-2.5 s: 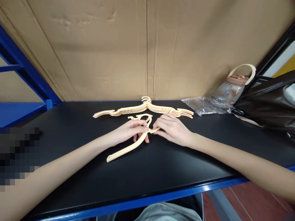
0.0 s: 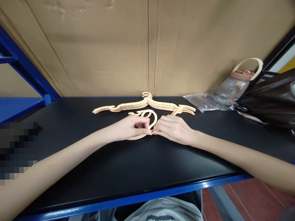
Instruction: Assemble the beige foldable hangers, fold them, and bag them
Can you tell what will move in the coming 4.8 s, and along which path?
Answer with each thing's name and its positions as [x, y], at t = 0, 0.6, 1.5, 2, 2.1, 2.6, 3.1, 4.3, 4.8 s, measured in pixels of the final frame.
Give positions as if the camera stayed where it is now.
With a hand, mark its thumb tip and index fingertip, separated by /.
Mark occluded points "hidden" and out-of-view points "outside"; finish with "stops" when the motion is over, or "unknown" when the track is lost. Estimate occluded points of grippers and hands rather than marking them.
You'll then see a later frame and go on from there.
beige foldable hanger with hook: [148, 131] [149, 131] [151, 126] [153, 120] [156, 119] [158, 124] [156, 128] [168, 128] [175, 126]
beige hanger end piece: [144, 114] [144, 114] [144, 114] [144, 115] [144, 116] [145, 117] [143, 122] [145, 132] [142, 132]
left hand: [153, 133]/[143, 134] [152, 131]/[140, 132] [154, 126]/[148, 130] [153, 126]/[156, 123] [153, 127]/[157, 124] [142, 118]/[141, 120] [138, 123]/[137, 124] [138, 134]/[137, 133] [150, 141]/[149, 141]
right hand: [155, 132]/[157, 132] [155, 134]/[156, 132] [154, 131]/[158, 130] [159, 124]/[149, 116] [161, 122]/[151, 117] [161, 124]/[160, 124] [158, 128]/[154, 127] [152, 152]/[152, 137] [157, 139]/[158, 140]

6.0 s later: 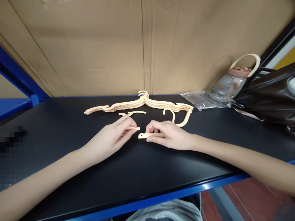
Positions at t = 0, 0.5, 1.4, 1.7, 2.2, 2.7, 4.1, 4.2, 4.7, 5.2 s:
beige foldable hanger with hook: [172, 124] [175, 122] [176, 122] [177, 121] [177, 121] [177, 120] [150, 122] stops
beige hanger end piece: [133, 128] [136, 131] [138, 140] [138, 139] [139, 138] [140, 137] [102, 132] [104, 136] [101, 138] [99, 136]
beige hanger end piece: [132, 113] [132, 113] [132, 113] [132, 113] [132, 113] [132, 113] [132, 113] [132, 113] [133, 115] [123, 113]
left hand: [135, 131]/[134, 132] [136, 131]/[136, 138] [140, 140]/[144, 143] [141, 140]/[145, 142] [139, 137]/[143, 141] [142, 136]/[144, 140] [121, 129]/[119, 126] [119, 124]/[119, 119] [120, 122]/[119, 124] [113, 113]/[113, 114]
right hand: [147, 140]/[149, 138] [148, 142]/[150, 140] [149, 144]/[150, 142] [149, 143]/[149, 141] [148, 141]/[148, 141] [148, 140]/[149, 139] [153, 123]/[153, 122] [154, 123]/[154, 123] [153, 127]/[151, 126] [153, 125]/[152, 126]

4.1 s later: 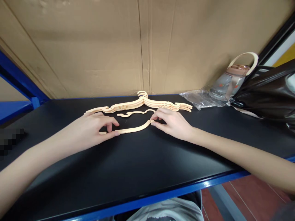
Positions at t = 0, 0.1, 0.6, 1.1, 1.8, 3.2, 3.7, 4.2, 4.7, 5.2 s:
beige foldable hanger with hook: [149, 122] [150, 122] [148, 124] [149, 123] [149, 124] [140, 134] [138, 128] [138, 126] stops
beige hanger end piece: [102, 133] [104, 137] [101, 138] [99, 137] hidden [75, 146] [71, 148] [68, 148] [69, 149] [71, 150]
beige hanger end piece: [130, 114] [130, 114] [132, 116] [122, 113] [131, 119] [180, 114] [186, 116] [180, 118] stops
left hand: [120, 130]/[118, 127] [119, 124]/[119, 120] [120, 123]/[119, 125] [112, 114]/[113, 115] [116, 115]/[117, 115] [172, 127]/[170, 130] [171, 121]/[169, 124] [172, 121]/[169, 124] [172, 122]/[171, 124] [174, 123]/[172, 125]
right hand: [152, 123]/[152, 122] [153, 123]/[153, 123] [152, 127]/[151, 126] [152, 125]/[151, 126] [152, 121]/[144, 111] [178, 115]/[181, 119] [176, 120]/[174, 118] [176, 120]/[179, 127] [175, 121]/[177, 129] [176, 124]/[175, 132]

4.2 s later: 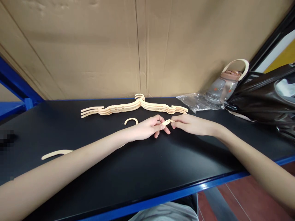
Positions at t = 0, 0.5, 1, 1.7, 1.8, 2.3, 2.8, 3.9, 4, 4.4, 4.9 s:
beige foldable hanger with hook: [134, 129] [134, 128] [135, 129] [134, 130] [134, 130] [135, 129] [133, 124] [144, 93] [143, 93] [140, 95] [140, 98]
beige hanger end piece: [60, 152] [61, 153] [62, 153] [63, 154] [62, 155] [71, 146] [70, 145] [101, 102] [101, 103] [100, 103] [103, 108]
beige hanger end piece: [175, 122] [173, 122] [175, 123] [175, 127] [176, 127] [180, 128] [178, 128] [184, 104] [184, 104] [179, 104] [178, 105]
left hand: [167, 125]/[164, 127] [167, 125]/[166, 127] [169, 126]/[167, 128] [167, 128]/[166, 129] [167, 128]/[166, 130] [170, 128]/[167, 132] [163, 122]/[163, 121] [113, 100]/[111, 103] [113, 100]/[110, 103] [110, 101]/[106, 105] [115, 109]/[111, 104]
right hand: [172, 123]/[174, 131] [170, 124]/[172, 133] [171, 128]/[170, 135] [174, 127]/[179, 130] [175, 128]/[179, 131] [174, 131]/[183, 134] [167, 129]/[171, 132] [175, 108]/[176, 105] [175, 108]/[174, 104] [175, 106]/[172, 104] [174, 109]/[172, 103]

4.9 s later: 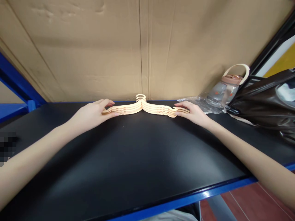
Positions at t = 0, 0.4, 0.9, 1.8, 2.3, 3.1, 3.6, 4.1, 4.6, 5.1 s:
left hand: [117, 112]/[113, 107] [114, 114]/[108, 114] [116, 114]/[109, 115] [116, 113]/[113, 114] [116, 114]/[113, 114] [119, 114]/[116, 113] [120, 110]/[119, 112] [120, 110]/[119, 112] [121, 110]/[119, 112] [118, 113]/[115, 114]
right hand: [176, 113]/[174, 107] [176, 115]/[176, 111] [174, 115]/[178, 113] [173, 116]/[175, 112] [172, 116]/[174, 112] [174, 116]/[175, 113] [175, 115]/[175, 113] [175, 114]/[176, 113] [175, 112]/[172, 110] [174, 114]/[173, 111]

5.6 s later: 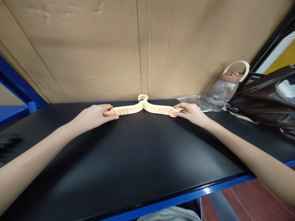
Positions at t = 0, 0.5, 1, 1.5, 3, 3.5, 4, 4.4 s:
beige foldable hanger with hook: [143, 101] [143, 102] [143, 102] [143, 102] [154, 126] [152, 130] [152, 131] [152, 134]
beige hanger end piece: [107, 112] [105, 111] [105, 112] [105, 113] [102, 148] [103, 147] [93, 150] [100, 148]
beige hanger end piece: [180, 109] [180, 110] [180, 110] [179, 111] [193, 121] [193, 127] [195, 126] [186, 128]
left hand: [117, 116]/[113, 114] [115, 116]/[110, 115] [116, 117]/[108, 118] [118, 119]/[112, 115] [127, 147]/[121, 143] [114, 150]/[110, 148] unknown
right hand: [174, 113]/[173, 110] [173, 117]/[173, 110] [173, 116]/[173, 110] [173, 115]/[172, 108] [182, 134]/[192, 128] [182, 139]/[186, 135] [187, 143]/[181, 133] [187, 144]/[185, 144]

